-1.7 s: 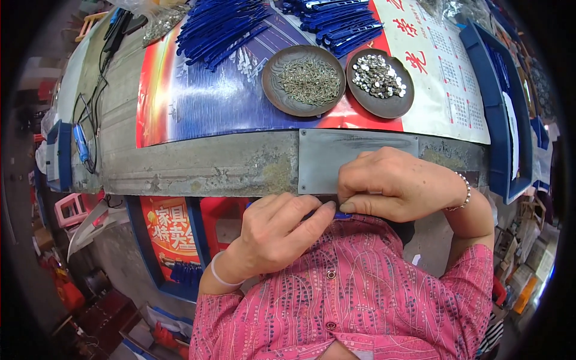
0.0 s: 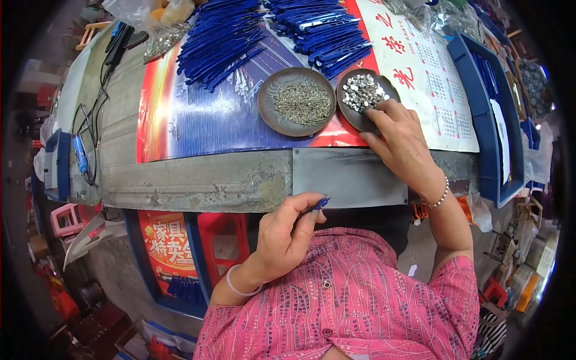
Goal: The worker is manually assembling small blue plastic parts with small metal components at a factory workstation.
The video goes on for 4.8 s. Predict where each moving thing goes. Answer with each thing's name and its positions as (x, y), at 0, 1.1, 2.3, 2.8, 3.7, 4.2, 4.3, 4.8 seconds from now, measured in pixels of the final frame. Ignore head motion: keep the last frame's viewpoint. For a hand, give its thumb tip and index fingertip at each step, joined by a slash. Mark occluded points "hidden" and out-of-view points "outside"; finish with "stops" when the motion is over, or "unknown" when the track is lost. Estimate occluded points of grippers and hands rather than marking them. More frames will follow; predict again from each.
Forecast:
blue plastic stick: (320, 204) (335, 194) (337, 209) (354, 211) (342, 210) (329, 206) (331, 205) (351, 214)
left hand: (312, 212)/(315, 196) (328, 209)/(332, 186) (332, 225)/(329, 207) (346, 230)/(347, 211) (338, 219)/(333, 202) (328, 223)/(316, 211) (327, 223)/(316, 214) (340, 225)/(336, 209)
right hand: (372, 136)/(372, 116) (351, 211)/(354, 200) (333, 219)/(343, 205) (340, 216)/(353, 211) (359, 179)/(389, 137) (340, 195)/(367, 153) (337, 203)/(353, 190) (392, 179)/(390, 194)

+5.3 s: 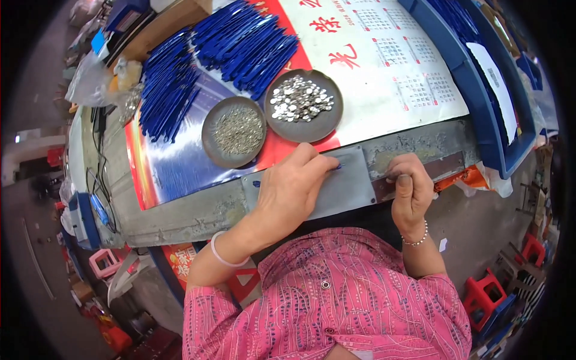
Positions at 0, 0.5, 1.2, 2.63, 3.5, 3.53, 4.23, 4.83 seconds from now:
blue plastic stick: (298, 175) (252, 187) (297, 217) (292, 215) (301, 221) (302, 221) (318, 219) (313, 206)
left hand: (324, 176)/(332, 164) (271, 188)/(286, 176) (290, 223)/(298, 207) (304, 230)/(305, 216) (300, 232)/(301, 213) (301, 232)/(301, 213) (326, 229)/(319, 217) (313, 216)/(310, 203)
right hand: (397, 172)/(394, 176) (390, 183)/(389, 179) (346, 163)/(343, 159) (327, 225)/(323, 213) (325, 225)/(317, 200) (325, 225)/(318, 200) (331, 230)/(311, 218) (320, 203)/(333, 196)

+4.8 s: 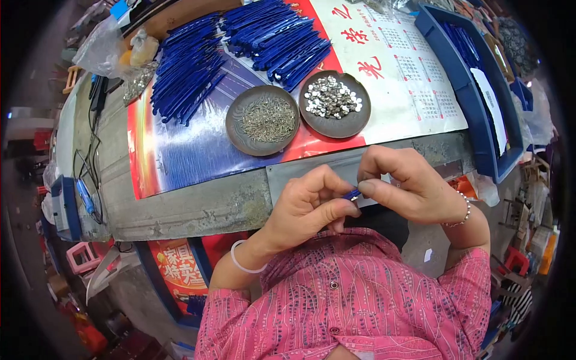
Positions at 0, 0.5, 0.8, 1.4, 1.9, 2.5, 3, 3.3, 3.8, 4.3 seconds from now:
blue plastic stick: (351, 194) (359, 190) (354, 200) (354, 210) (324, 177) (288, 172) (311, 168) (329, 189) (328, 196) (334, 211)
left hand: (348, 205)/(344, 193) (349, 206)/(356, 186) (345, 215)/(352, 200) (345, 223)/(347, 213) (350, 172)/(357, 162) (304, 178)/(323, 167) (335, 174)/(340, 169) (323, 200)/(328, 185) (323, 216)/(321, 193) (327, 227)/(324, 206)
right hand: (365, 189)/(373, 184) (357, 199)/(360, 192) (355, 196)/(358, 211) (354, 204)/(371, 208) (420, 172)/(409, 173) (414, 178)/(404, 176) (403, 173)/(403, 174) (365, 204)/(374, 197) (328, 203)/(335, 198) (321, 216)/(338, 212)

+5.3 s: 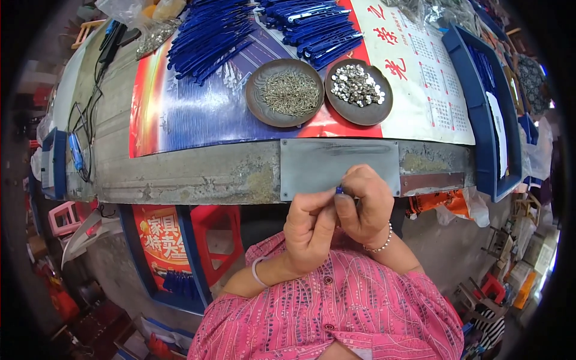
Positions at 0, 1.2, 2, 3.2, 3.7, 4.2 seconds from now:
blue plastic stick: (339, 191) (335, 190) (328, 193) (326, 197) (332, 199) (304, 203)
left hand: (331, 210)/(328, 193) (327, 209)/(324, 193) (321, 209)/(317, 197) (319, 212)/(315, 198) (322, 210)/(319, 195) (296, 219)/(288, 201)
right hand: (329, 192)/(343, 189) (331, 190)/(338, 188) (325, 195)/(333, 190) (323, 200)/(331, 196) (337, 187)/(331, 190) (307, 189)/(305, 191)

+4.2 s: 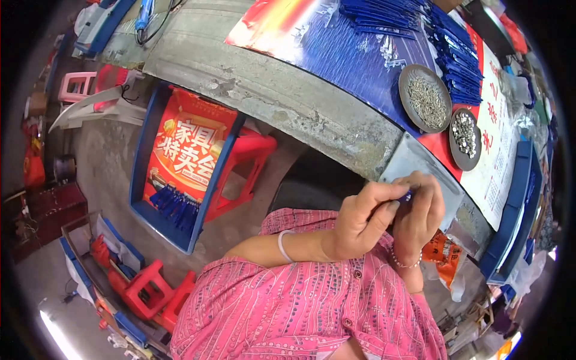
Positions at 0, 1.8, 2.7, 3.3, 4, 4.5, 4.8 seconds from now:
blue plastic stick: hidden hidden (383, 41) (377, 148) (386, 165) (397, 184) (411, 204)
left hand: (391, 206)/(400, 187) (170, 162)/(170, 155) (376, 43)/(374, 37) (368, 165)/(373, 145) (380, 171)/(384, 162) (393, 186)/(395, 177) (397, 204)/(413, 194)
right hand: (412, 187)/(407, 187) (360, 215)/(365, 202) (443, 215)/(443, 214) (435, 113)/(439, 103) (446, 98)/(446, 105) (452, 122)/(445, 131) (432, 192)/(428, 197)

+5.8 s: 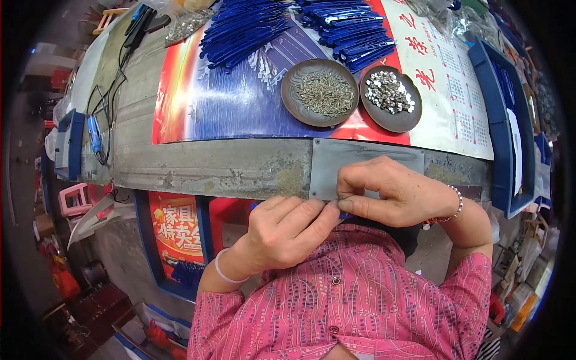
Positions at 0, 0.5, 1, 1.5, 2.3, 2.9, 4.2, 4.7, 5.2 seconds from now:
blue plastic stick: (342, 214) (341, 204) (340, 195) (336, 190) (360, 183) (363, 196) (366, 185) (350, 192) (335, 184)
left hand: (325, 219)/(331, 208) (327, 216)/(334, 198) (331, 199)/(340, 185) (330, 198)/(337, 184) (351, 201)/(357, 177) (355, 211)/(361, 190) (361, 209)/(365, 187) (342, 215)/(339, 197) (341, 203)/(334, 186)
right hand: (347, 207)/(354, 198) (358, 226)/(355, 208) (399, 133)/(399, 114) (403, 146)/(406, 140) (359, 195)/(370, 190) (365, 202)/(372, 189) (396, 159)/(424, 132) (379, 202)/(402, 177) outside/(358, 348)

